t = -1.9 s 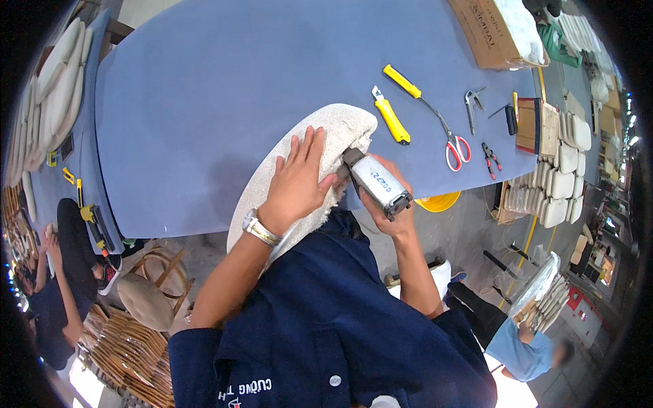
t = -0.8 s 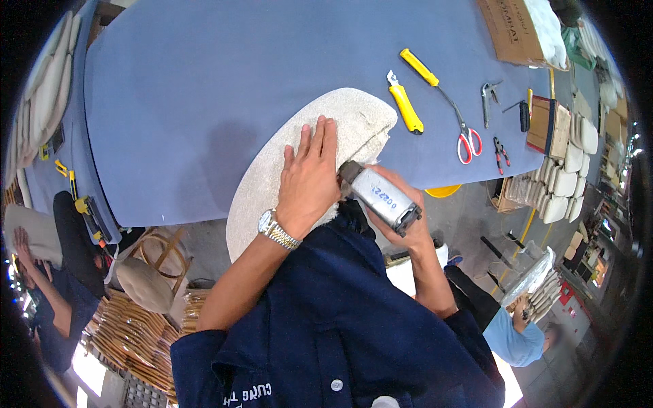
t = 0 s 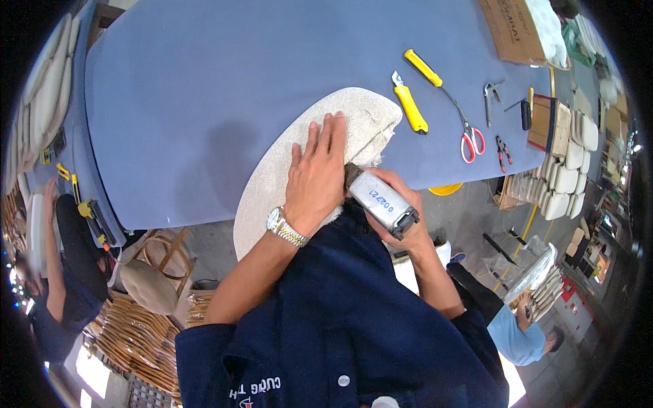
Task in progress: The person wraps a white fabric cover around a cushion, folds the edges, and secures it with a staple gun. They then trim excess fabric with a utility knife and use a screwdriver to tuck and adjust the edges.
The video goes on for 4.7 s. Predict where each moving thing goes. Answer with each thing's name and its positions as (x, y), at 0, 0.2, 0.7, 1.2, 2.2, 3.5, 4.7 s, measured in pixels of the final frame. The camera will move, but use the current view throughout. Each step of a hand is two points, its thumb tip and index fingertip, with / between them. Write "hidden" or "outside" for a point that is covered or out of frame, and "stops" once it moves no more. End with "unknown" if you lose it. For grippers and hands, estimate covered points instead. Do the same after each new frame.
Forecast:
white fabric-covered cushion: (309, 163) (311, 177) (306, 171) (307, 170) (303, 173) (296, 168) (290, 159)
silver pneumatic staple gun: (381, 199) (379, 194) (375, 191) (376, 198) (367, 211) (358, 165) (350, 188)
left hand: (342, 178)/(339, 117) (335, 161)/(335, 106) (330, 184)/(317, 131) (325, 186)/(311, 133) (320, 186)/(311, 136) (314, 175)/(289, 126) (298, 186)/(275, 136)
right hand: (364, 211)/(366, 171) (363, 205)/(364, 168) (360, 203)/(366, 166) (363, 210)/(363, 171) (356, 224)/(356, 186) (347, 185)/(340, 150) (342, 203)/(330, 168)

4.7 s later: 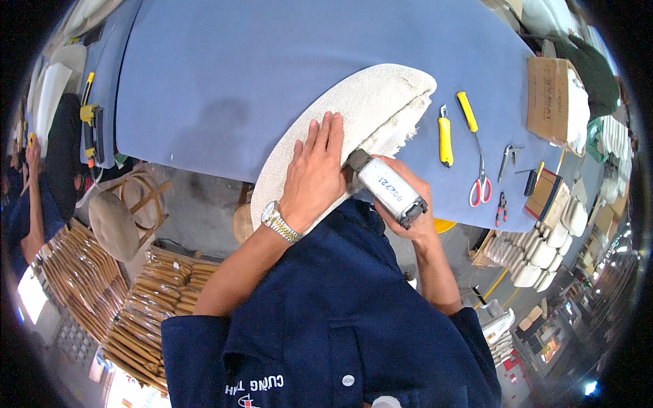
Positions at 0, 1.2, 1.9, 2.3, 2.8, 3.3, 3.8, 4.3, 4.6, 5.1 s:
white fabric-covered cushion: (337, 141) (337, 142) (336, 146) (335, 148) (337, 143) (331, 136) (343, 116) (344, 117) (338, 112) (283, 118)
silver pneumatic staple gun: (387, 187) (380, 199) (375, 195) (372, 200) (369, 205) (374, 163) (389, 138) (390, 144) (371, 146) (317, 157)
left hand: (331, 170)/(334, 113) (339, 170)/(333, 115) (325, 183)/(316, 127) (326, 187)/(316, 130) (325, 185)/(318, 128) (330, 148)/(321, 112) (345, 129)/(340, 92) (342, 147)/(340, 96) (320, 135)/(318, 95) (255, 115)/(267, 87)
right hand: (374, 198)/(375, 161) (368, 212)/(366, 170) (363, 205)/(366, 172) (361, 212)/(358, 174) (359, 215)/(357, 177) (359, 183)/(369, 150) (373, 158)/(394, 125) (375, 163)/(396, 132) (353, 163)/(364, 130) (298, 172)/(310, 136)

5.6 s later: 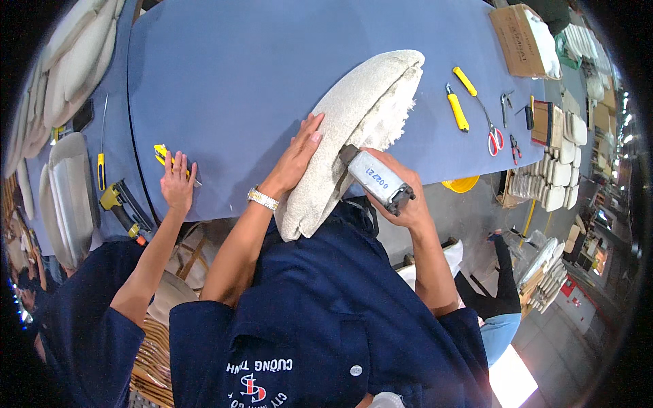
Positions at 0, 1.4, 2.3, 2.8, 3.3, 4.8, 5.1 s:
silver pneumatic staple gun: (375, 177) (397, 170) (394, 183) (387, 181) (392, 187) (375, 189) (379, 196)
left hand: (318, 135)/(320, 116) (346, 158)/(339, 117) (348, 175)/(330, 126) (348, 172)/(329, 124) (348, 174)/(330, 123) (338, 193)/(322, 126) (335, 187)/(318, 133)
right hand: (369, 188)/(365, 153) (379, 182)/(379, 149) (378, 196)/(376, 160) (374, 193)/(371, 158) (375, 200)/(374, 166) (362, 202)/(359, 164) (364, 208)/(364, 171)

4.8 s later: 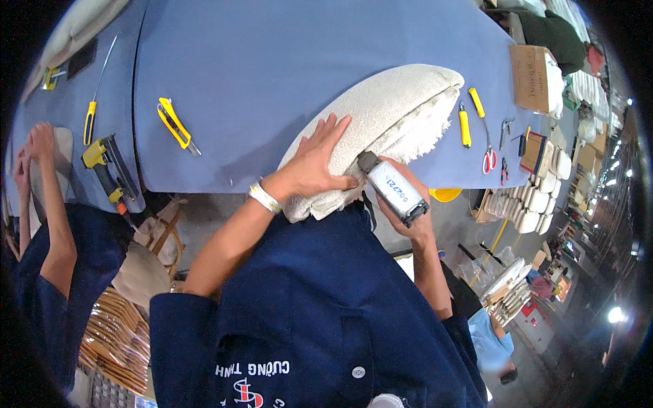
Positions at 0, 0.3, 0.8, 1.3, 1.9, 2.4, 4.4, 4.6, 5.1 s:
silver pneumatic staple gun: (394, 188) (394, 194) (391, 194) (387, 201) (388, 187) (381, 187) (371, 221) (368, 219) (362, 214)
left hand: (354, 184)/(348, 116) (350, 179)/(344, 122) (347, 179)/(341, 123) (342, 182)/(341, 124) (328, 130)/(326, 107) (338, 177)/(325, 124) (328, 195)/(325, 137) (335, 199)/(333, 136) (319, 199)/(308, 139)
right hand: (379, 197)/(382, 160) (377, 203)/(384, 168) (375, 203)/(377, 166) (373, 211)/(374, 172) (373, 197)/(372, 161) (366, 196)/(367, 160) (362, 231)/(359, 186) (358, 228)/(357, 185) (353, 222)/(353, 178)

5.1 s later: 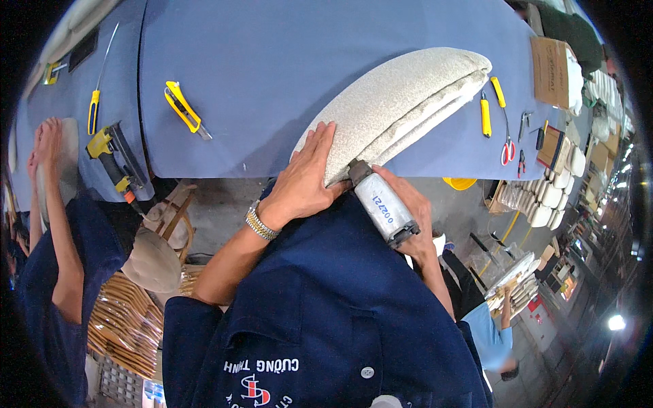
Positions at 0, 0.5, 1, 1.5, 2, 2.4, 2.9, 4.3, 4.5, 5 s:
white fabric-covered cushion: (390, 110) (388, 113) (389, 109) (385, 101) (367, 73) (351, 59) (354, 60) (372, 80) (371, 84) (382, 89)
silver pneumatic staple gun: (384, 204) (382, 212) (356, 217) (352, 216) (355, 208) (353, 203) (355, 200) (360, 208) (366, 214) (364, 207)
left hand: (338, 186)/(327, 123) (343, 190)/(331, 129) (329, 180)/(321, 127) (318, 172)/(303, 122) (286, 141)/(282, 106) (287, 156)/(281, 115) (301, 171)/(282, 113) (316, 175)/(299, 115) (321, 178)/(299, 119) (330, 183)/(309, 124)
right hand: (374, 211)/(376, 165) (369, 221)/(371, 176) (345, 235)/(354, 182) (329, 223)/(335, 179) (322, 207)/(322, 156) (322, 200)/(313, 157) (322, 199)/(313, 153) (347, 220)/(353, 170) (355, 222)/(355, 172) (359, 221)/(350, 170)

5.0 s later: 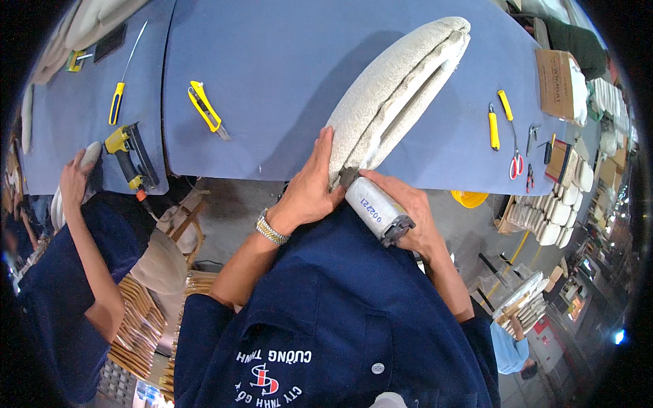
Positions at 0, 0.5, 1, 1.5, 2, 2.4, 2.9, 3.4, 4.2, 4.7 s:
white fabric-covered cushion: (395, 97) (396, 101) (396, 101) (393, 102) (393, 105) (394, 102) (396, 108) outside (364, 48) (341, 45)
silver pneumatic staple gun: (377, 206) (377, 208) (377, 215) (376, 219) (378, 213) (448, 166) (451, 140) stops
left hand: (343, 186)/(326, 128) (348, 192)/(322, 135) (343, 194)/(324, 138) (342, 192)/(323, 135) (344, 195)/(325, 137) (356, 188)/(322, 133) (365, 193)/(350, 132) (408, 197)/(407, 122) (315, 112)/(281, 77) (290, 77)/(271, 88)
right hand: (371, 222)/(364, 171) (371, 220)/(368, 173) (372, 226)/(365, 181) (372, 230)/(365, 182) (373, 225)/(363, 182) (433, 178)/(443, 155) (432, 60)/(434, 58) (416, 52)/outside (462, 98)/(473, 85) (463, 126)/(470, 124)

